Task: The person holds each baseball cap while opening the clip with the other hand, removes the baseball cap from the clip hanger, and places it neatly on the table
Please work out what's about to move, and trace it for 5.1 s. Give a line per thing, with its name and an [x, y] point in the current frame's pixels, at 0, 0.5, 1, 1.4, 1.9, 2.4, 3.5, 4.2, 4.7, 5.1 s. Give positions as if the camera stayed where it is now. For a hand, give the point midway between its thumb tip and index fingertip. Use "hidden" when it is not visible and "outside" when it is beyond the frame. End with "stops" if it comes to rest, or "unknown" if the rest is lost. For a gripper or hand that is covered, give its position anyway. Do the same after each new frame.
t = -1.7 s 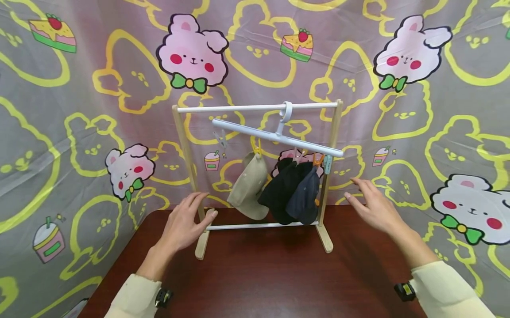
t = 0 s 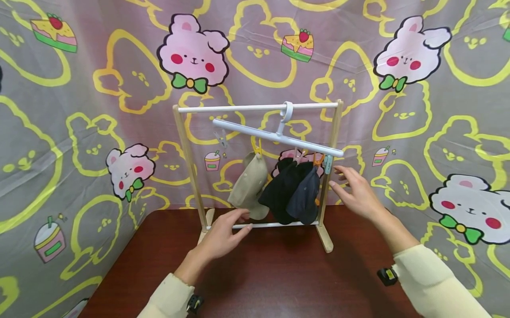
left hand: [251, 221] [261, 220] [276, 219] [281, 215] [287, 212] [288, 206] [287, 202] [289, 205] [284, 205] [282, 208]
right hand: [333, 176] [332, 173] [332, 172] [329, 170] [328, 168] [323, 169] [323, 166] [325, 168] [319, 163] [315, 165]

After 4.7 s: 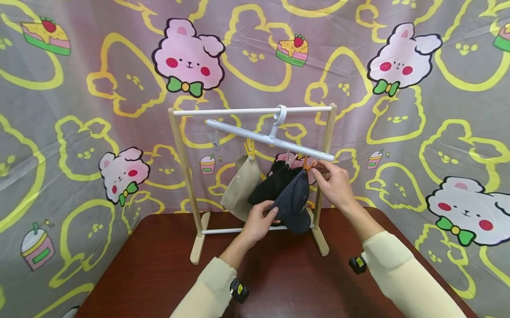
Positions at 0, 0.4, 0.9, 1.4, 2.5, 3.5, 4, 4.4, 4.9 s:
navy baseball cap: [293, 202] [293, 205] [293, 205] [294, 206] [287, 208] [287, 214] [285, 245] [289, 248] [294, 253]
left hand: [279, 207] [277, 210] [277, 212] [278, 213] [267, 208] [263, 207] [265, 215] [265, 221] [268, 228]

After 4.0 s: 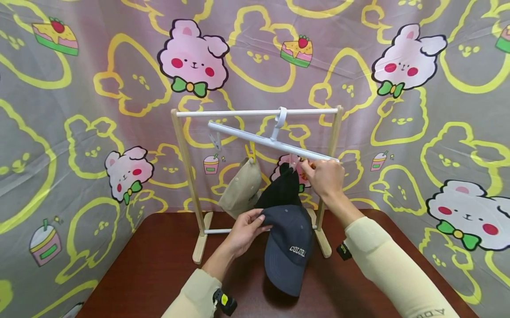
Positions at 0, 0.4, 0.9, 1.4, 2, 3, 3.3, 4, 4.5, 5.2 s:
navy baseball cap: [288, 246] [292, 249] [297, 254] [307, 264] [311, 271] [307, 278] stops
black baseball cap: [281, 190] [281, 190] [281, 190] [281, 190] [281, 190] [281, 190] [281, 190] [297, 193] [295, 194] [287, 194]
left hand: [268, 215] [268, 222] [270, 229] [278, 244] [279, 258] [268, 240] [267, 216] [273, 207] [273, 208] [269, 208]
right hand: [309, 169] [313, 168] [309, 168] [315, 168] [314, 169] [315, 171] [316, 171] [314, 170] [304, 166] [301, 160]

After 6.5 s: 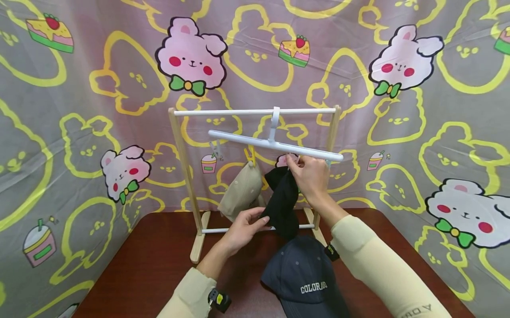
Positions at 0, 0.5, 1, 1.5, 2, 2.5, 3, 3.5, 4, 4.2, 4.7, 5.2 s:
black baseball cap: [282, 201] [276, 202] [268, 201] [268, 200] [266, 203] [265, 209] [261, 216] [261, 225] [260, 232] [260, 237] [262, 249] [260, 255]
left hand: [272, 216] [261, 211] [250, 202] [248, 202] [246, 205] [245, 208] [241, 214] [240, 228] [241, 246] [242, 256] [246, 277] [238, 265]
right hand: [292, 165] [292, 165] [288, 163] [287, 162] [286, 162] [286, 162] [287, 161] [293, 161] [295, 152] [294, 152] [294, 151] [298, 152]

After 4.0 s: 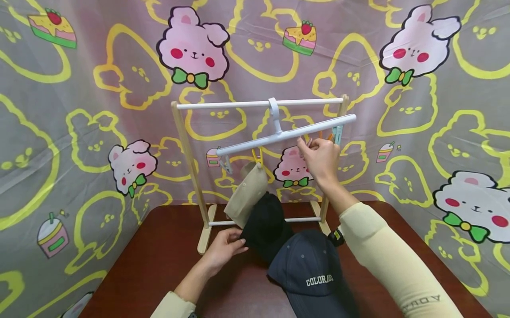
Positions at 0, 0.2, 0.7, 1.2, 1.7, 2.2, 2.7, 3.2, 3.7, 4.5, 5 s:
black baseball cap: [265, 226] [265, 231] [268, 243] [265, 250] stops
beige baseball cap: [246, 193] [246, 193] [246, 193] [246, 193] [246, 193] [238, 190] [233, 190] [226, 188] [223, 188] [223, 188] [220, 193]
left hand: [247, 240] [247, 249] [252, 271] [244, 259] [223, 215] [225, 196] [231, 202] [229, 198] [233, 201] [235, 203] [226, 201]
right hand: [301, 145] [299, 145] [300, 144] [304, 145] [296, 151] [286, 152] [283, 150] [276, 147] [262, 150] [255, 156] [258, 154]

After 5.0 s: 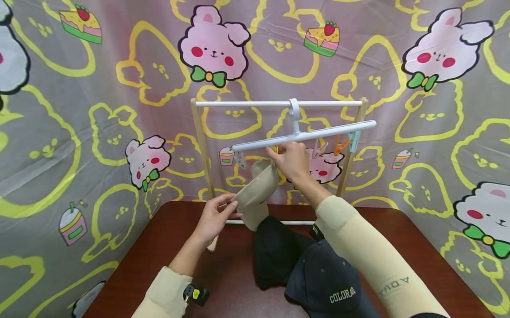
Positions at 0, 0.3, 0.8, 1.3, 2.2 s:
beige baseball cap: [257, 193] [252, 196] [249, 197] [248, 199] [242, 208]
left hand: [240, 201] [232, 194] [226, 192] [225, 194] [216, 203]

